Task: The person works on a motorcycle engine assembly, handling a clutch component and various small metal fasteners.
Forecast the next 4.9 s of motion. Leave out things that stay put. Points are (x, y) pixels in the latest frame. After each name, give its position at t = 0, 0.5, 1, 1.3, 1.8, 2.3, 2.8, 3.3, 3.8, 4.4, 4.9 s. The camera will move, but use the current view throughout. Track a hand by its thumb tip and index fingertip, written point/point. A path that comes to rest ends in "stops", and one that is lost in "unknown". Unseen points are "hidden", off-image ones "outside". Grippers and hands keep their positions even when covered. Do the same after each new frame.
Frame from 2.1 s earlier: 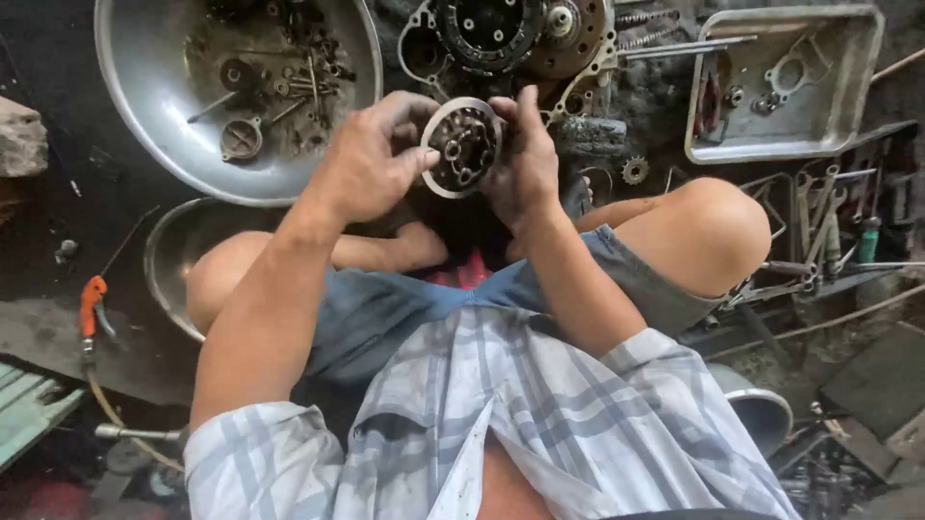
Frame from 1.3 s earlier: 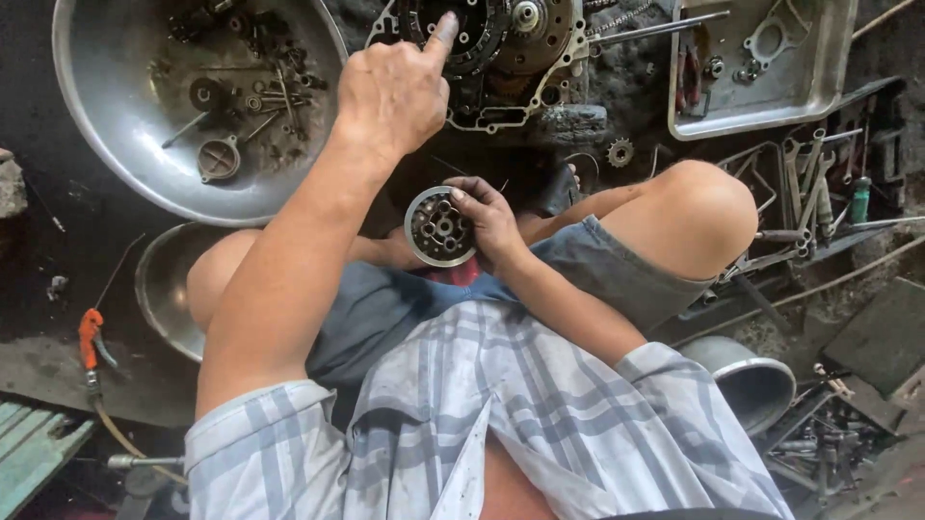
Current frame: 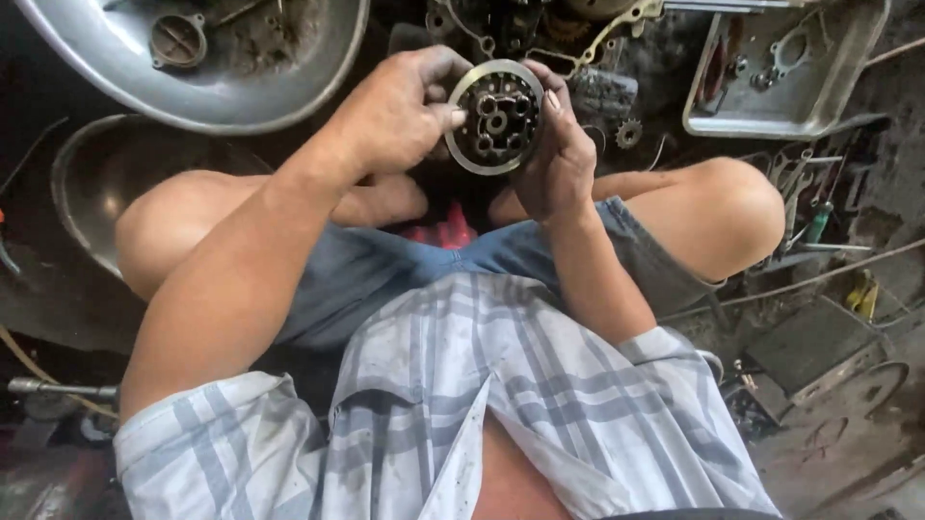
round metal clutch pressure plate: (496, 118) (510, 204) (504, 194) (500, 197) (502, 198) (503, 190) (495, 133) (518, 128) (502, 129) (535, 190) (536, 172)
short flanged metal lifter pin: hidden hidden hidden hidden hidden hidden outside outside outside (553, 25) (540, 59)
left hand: (464, 115)/(484, 90) (60, 72)/(67, 67) (185, 40)/(190, 38) (202, 16)/(199, 14) unknown
right hand: (548, 96)/(528, 69) (517, 209)/(526, 169) (501, 198)/(514, 164) (498, 199)/(511, 165) (499, 201)/(511, 166) (505, 193)/(524, 153) (506, 140)/(513, 61) (524, 134)/(539, 67) (509, 134)/(524, 67) (542, 96)/(513, 71) (541, 71)/(528, 80)

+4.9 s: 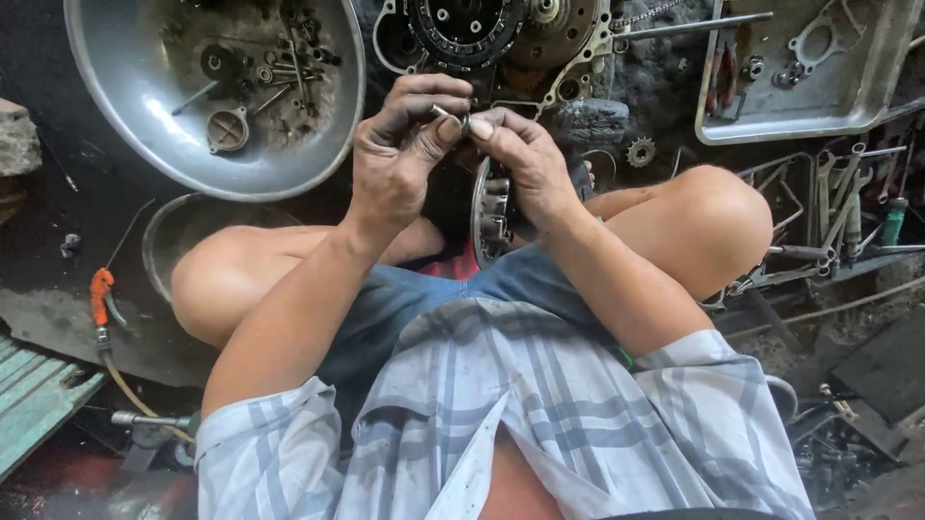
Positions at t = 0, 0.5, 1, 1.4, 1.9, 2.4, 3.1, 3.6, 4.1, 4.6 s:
round metal clutch pressure plate: (491, 212) (448, 218) (448, 234) (442, 235) (438, 237) (477, 143) (431, 122) (421, 72) (448, 4) (472, 7)
short flanged metal lifter pin: (452, 118) (431, 27) outside hidden hidden hidden hidden outside stops
left hand: (462, 119)/(463, 108) (433, 50)/(437, 21) outside (414, 4)/(440, 13) outside (455, 182)/(446, 113) (393, 184)/(381, 74) (411, 170)/outside (473, 101)/outside (467, 91)/outside
right hand: (478, 121)/(473, 129) (457, 128)/(427, 154) (439, 148)/(418, 176) (431, 150)/(416, 178) (426, 153)/(417, 181) (538, 62)/(487, 93) (469, 120)/(448, 126) (467, 118)/(417, 152) (424, 169)/(407, 195) (417, 183)/(409, 198)

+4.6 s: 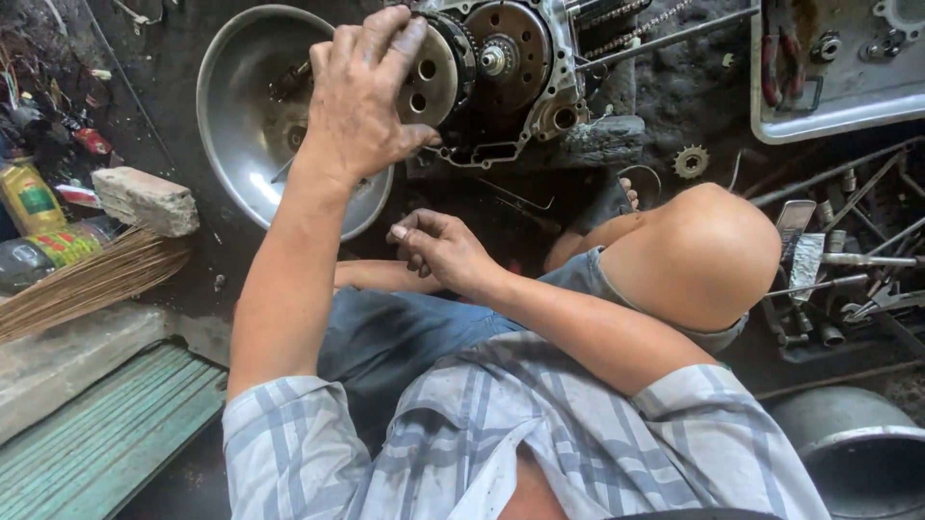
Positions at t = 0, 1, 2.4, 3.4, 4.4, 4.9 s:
round metal clutch pressure plate: (421, 75) (412, 70) (407, 73) (388, 63) (409, 73) (407, 74)
left hand: (438, 142)/(416, 20) (429, 121)/(368, 41) (361, 100)/(376, 115) (360, 86)/(344, 76) (384, 84)/(363, 53) (381, 82)/(366, 60)
right hand: (395, 227)/(393, 240) (439, 79)/(465, 22) (458, 66)/(457, 39) (429, 77)/(445, 52) (440, 63)/(449, 39) (443, 68)/(451, 40)

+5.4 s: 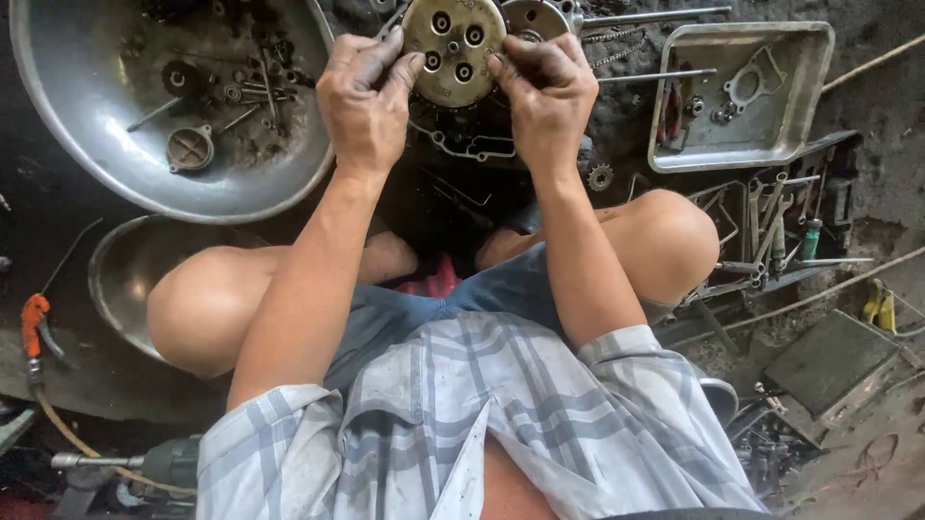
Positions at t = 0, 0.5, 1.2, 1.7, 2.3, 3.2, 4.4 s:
round metal clutch pressure plate: (454, 49) (453, 49) (455, 50) (461, 49) (468, 44) (450, 49) (443, 68)
left hand: (421, 54)/(402, 31) (417, 52)/(403, 37) (425, 64)/(403, 17) (486, 98)/outside (501, 93)/outside (403, 97)/(421, 77) (396, 31)/(394, 40)
right hand: (492, 56)/(505, 43) (487, 59)/(524, 60) (504, 69)/(536, 54) (487, 116)/(502, 81) (479, 111)/(506, 71) (518, 27)/(498, 8) (478, 76)/(499, 36)

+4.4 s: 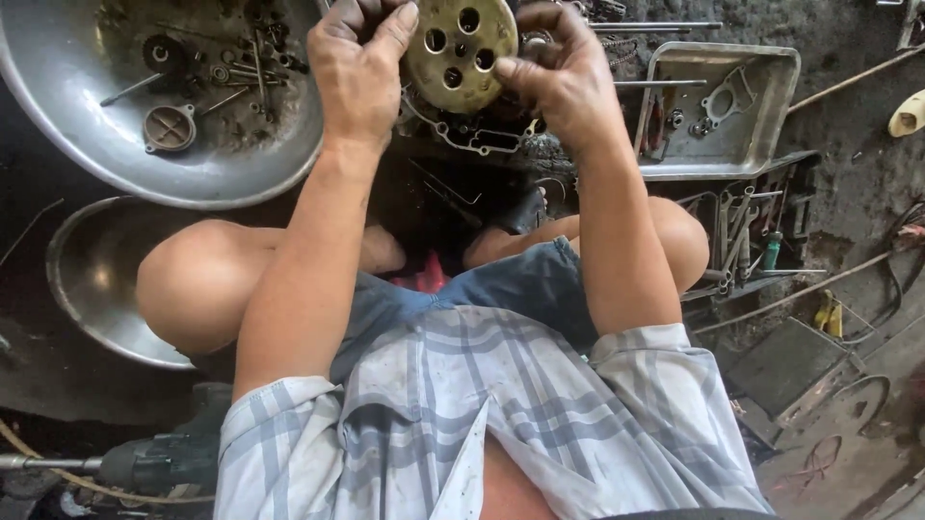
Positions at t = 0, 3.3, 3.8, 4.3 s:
right hand: (495, 62)/(517, 24) (497, 67)/(511, 91) stops

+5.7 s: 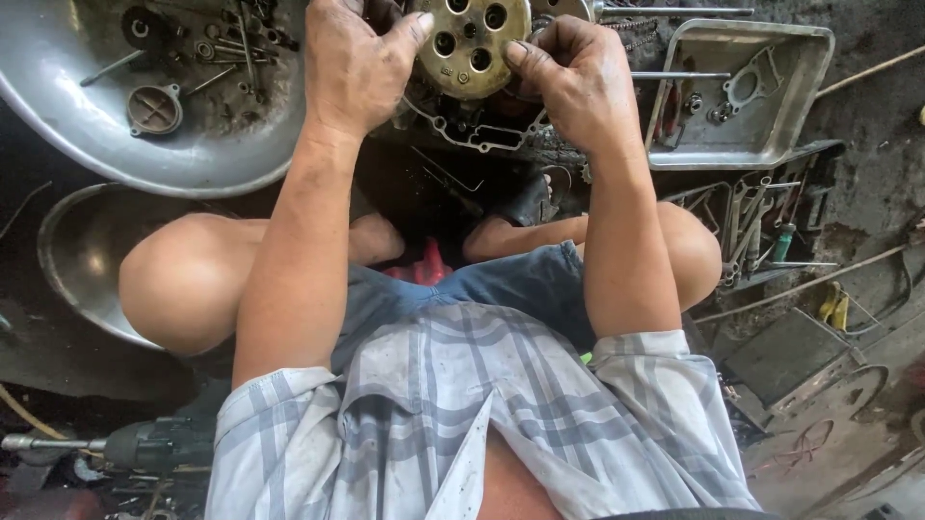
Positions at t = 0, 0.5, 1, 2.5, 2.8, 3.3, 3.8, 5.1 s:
round metal clutch pressure plate: (471, 36) (473, 30) (471, 34) (417, 20) (419, 21) (418, 31) hidden (590, 56)
right hand: (508, 47)/(525, 70) (506, 45)/(522, 73) (519, 32)/(549, 25) (485, 108)/(526, 61) (478, 115)/(516, 61) (478, 115)/(521, 65) (404, 246)/(407, 226) (411, 226)/(411, 228)

